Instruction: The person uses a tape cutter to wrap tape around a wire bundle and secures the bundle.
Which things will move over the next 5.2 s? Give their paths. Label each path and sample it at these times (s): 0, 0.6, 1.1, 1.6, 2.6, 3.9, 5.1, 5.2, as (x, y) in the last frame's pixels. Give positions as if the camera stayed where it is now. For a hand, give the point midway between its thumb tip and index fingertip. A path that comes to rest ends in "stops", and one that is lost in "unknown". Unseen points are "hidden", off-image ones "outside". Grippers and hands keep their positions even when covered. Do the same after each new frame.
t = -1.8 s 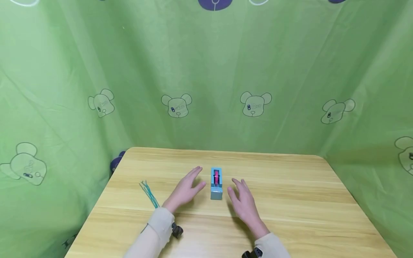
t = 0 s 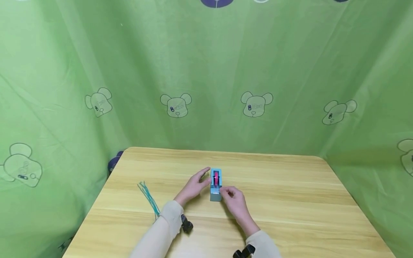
clear adhesive tape strip: (216, 186) (216, 187) (216, 187) (216, 187) (216, 187) (217, 193) (217, 200) (217, 201)
right hand: (230, 188) (227, 188) (226, 188) (226, 188) (226, 189) (226, 198) (226, 208) (226, 209)

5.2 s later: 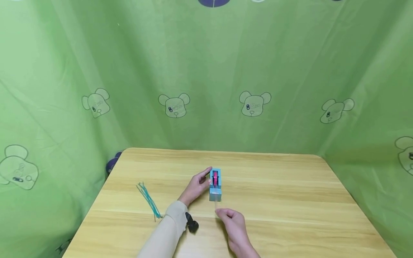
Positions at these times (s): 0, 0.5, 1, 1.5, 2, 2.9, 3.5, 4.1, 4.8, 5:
right hand: (226, 209) (226, 215) (226, 217) stops

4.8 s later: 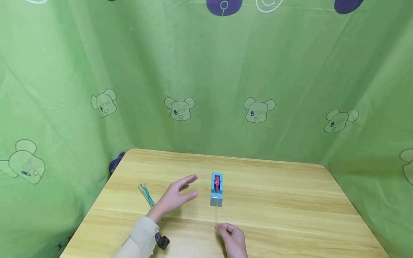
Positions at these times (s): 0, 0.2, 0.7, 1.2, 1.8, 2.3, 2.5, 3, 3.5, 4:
left hand: (206, 183) (204, 184) (197, 185) (189, 185) (179, 186) (172, 188) (170, 190) (164, 193) (161, 195) (161, 198)

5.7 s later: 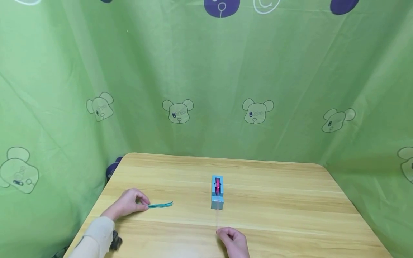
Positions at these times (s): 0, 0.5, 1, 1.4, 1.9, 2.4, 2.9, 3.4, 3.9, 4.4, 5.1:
green wire bundle: (154, 206) (154, 205) (153, 202) (151, 200) (149, 200) (152, 200) (157, 202) (162, 207) (168, 209) (174, 211) (182, 213)
left hand: (160, 205) (161, 206) (160, 204) (159, 201) (157, 200) (159, 199) (163, 200) (167, 204) (174, 207) (179, 210) (187, 211)

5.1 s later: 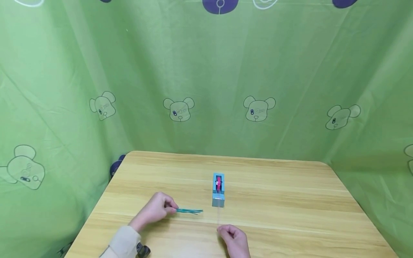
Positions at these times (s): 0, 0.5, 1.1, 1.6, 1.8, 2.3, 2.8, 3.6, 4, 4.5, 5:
green wire bundle: (182, 211) (188, 212) (193, 212) (197, 213) (198, 213) (200, 214) (203, 215) (208, 217) (211, 218) (214, 220) (216, 221)
left hand: (187, 209) (193, 210) (198, 211) (203, 211) (204, 212) (205, 212) (207, 214) (212, 215) (214, 216) (217, 218) (220, 219)

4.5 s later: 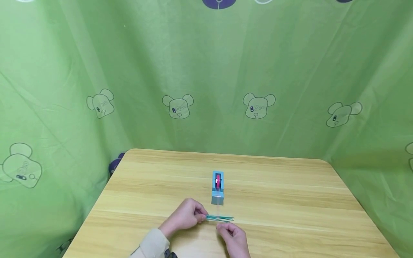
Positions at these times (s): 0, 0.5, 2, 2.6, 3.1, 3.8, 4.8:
green wire bundle: (213, 218) (216, 219) (221, 222) stops
left hand: (217, 216) (219, 217) (225, 221) stops

